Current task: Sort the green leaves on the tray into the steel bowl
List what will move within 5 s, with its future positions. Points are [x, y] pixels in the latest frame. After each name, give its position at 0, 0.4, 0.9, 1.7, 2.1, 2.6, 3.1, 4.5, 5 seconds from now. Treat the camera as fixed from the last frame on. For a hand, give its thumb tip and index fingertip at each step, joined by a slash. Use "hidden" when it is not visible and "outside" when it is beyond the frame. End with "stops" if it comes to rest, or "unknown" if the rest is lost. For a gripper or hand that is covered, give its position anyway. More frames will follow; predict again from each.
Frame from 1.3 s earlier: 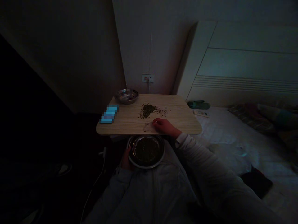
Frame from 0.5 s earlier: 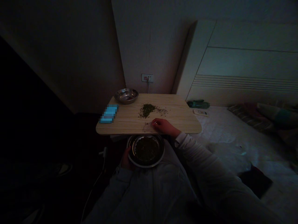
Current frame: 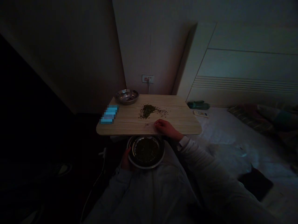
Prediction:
small translucent plastic scraper: [151, 127] [149, 128] [154, 125] [163, 114] [160, 121] [160, 119] [155, 117] [153, 123] [153, 123]
right hand: [154, 126]/[154, 127] [152, 127]/[152, 127] [158, 124]/[159, 123] [167, 114]/[167, 114] [164, 122]/[163, 120] [166, 122]/[163, 119] [159, 120]/[156, 114] [157, 123]/[153, 120] [158, 123]/[154, 120]

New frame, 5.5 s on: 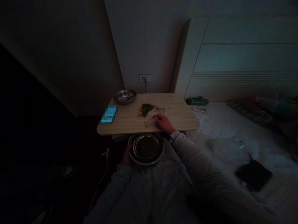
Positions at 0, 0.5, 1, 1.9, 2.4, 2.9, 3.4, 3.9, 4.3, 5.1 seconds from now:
small translucent plastic scraper: [151, 121] [150, 124] [154, 124] [151, 124] [151, 123] [151, 125] [152, 124] [151, 123] [158, 116] [153, 120]
right hand: [156, 121]/[152, 119] [156, 122]/[151, 120] [158, 126]/[153, 121] [156, 127]/[153, 122] [157, 125]/[154, 120] [157, 128]/[154, 122] [157, 127]/[154, 122] [155, 125]/[153, 120] [162, 118]/[161, 114] [158, 121]/[155, 117]

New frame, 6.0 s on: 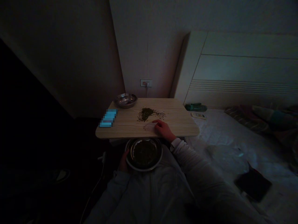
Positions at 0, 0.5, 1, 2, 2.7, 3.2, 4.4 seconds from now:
small translucent plastic scraper: [150, 126] [150, 124] [149, 124] [149, 125] [146, 130] [152, 120] [149, 123]
right hand: [156, 127]/[151, 123] [156, 126]/[152, 122] [155, 125]/[150, 121] [156, 126]/[151, 122] [152, 131]/[147, 127] [157, 122]/[153, 118] [155, 123]/[151, 120]

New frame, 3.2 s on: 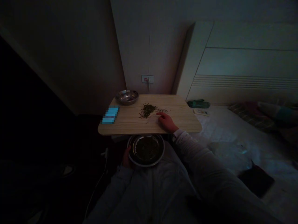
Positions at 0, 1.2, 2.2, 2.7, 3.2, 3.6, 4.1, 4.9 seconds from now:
small translucent plastic scraper: [154, 117] [151, 120] [148, 124] [145, 127] [142, 129] [147, 123] [159, 118] [156, 109]
right hand: [160, 119]/[155, 115] [158, 120]/[153, 117] [154, 123]/[150, 120] [150, 128]/[146, 124] [146, 131]/[143, 126] [150, 124]/[150, 120] [162, 119]/[162, 116] [159, 111]/[158, 108]

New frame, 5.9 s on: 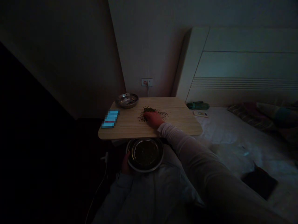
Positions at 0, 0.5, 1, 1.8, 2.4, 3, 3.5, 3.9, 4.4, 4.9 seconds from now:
steel bowl with green leaves: [145, 155] [145, 155] [145, 155] [147, 155] [149, 155] [152, 154] [152, 154] [152, 154] [152, 154] [150, 154]
small translucent plastic scraper: hidden hidden hidden [159, 119] [162, 127] [160, 129] [158, 130] [158, 131] [155, 134] [157, 130]
small batch of green leaves: hidden [144, 120] [145, 124] [149, 127] stops
left hand: [131, 151]/[134, 148] [131, 151]/[135, 147] [133, 150]/[135, 149] [133, 150]/[137, 148] [135, 150]/[139, 147] [138, 148]/[142, 146] [138, 148]/[142, 145] [138, 148]/[143, 145] [139, 148]/[142, 147] [136, 149]/[140, 147]
right hand: [147, 117]/[143, 117] [148, 119]/[144, 119] [151, 122]/[147, 122] [164, 119]/[161, 118] [167, 128]/[164, 125] [165, 130]/[161, 128] [164, 131]/[160, 129] [164, 131]/[160, 129] [160, 134]/[157, 132] [162, 130]/[158, 128]

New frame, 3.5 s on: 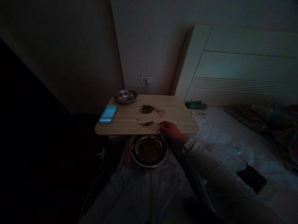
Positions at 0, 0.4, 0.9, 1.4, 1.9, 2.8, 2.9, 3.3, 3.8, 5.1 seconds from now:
steel bowl with green leaves: [149, 151] [149, 151] [149, 150] [147, 151] [143, 151] [140, 151] [139, 151] [139, 151] [142, 151] [148, 151]
small translucent plastic scraper: [156, 128] [156, 128] [153, 131] [155, 128] [150, 127] [139, 127] [138, 128] [144, 124] [160, 119] [158, 123]
left hand: [135, 144]/[140, 142] [136, 144]/[140, 141] [136, 145]/[139, 143] [133, 145]/[137, 143] [129, 147]/[134, 143] [126, 148]/[131, 143] [126, 147]/[131, 143] [126, 147]/[130, 144] [129, 147]/[133, 145] [135, 144]/[138, 142]
right hand: [161, 129]/[158, 126] [161, 129]/[158, 126] [158, 132]/[154, 129] [160, 128]/[156, 125] [154, 127]/[151, 125] [146, 127]/[142, 125] [145, 128]/[140, 125] [149, 125]/[145, 123] [166, 119]/[162, 116] [163, 123]/[160, 120]

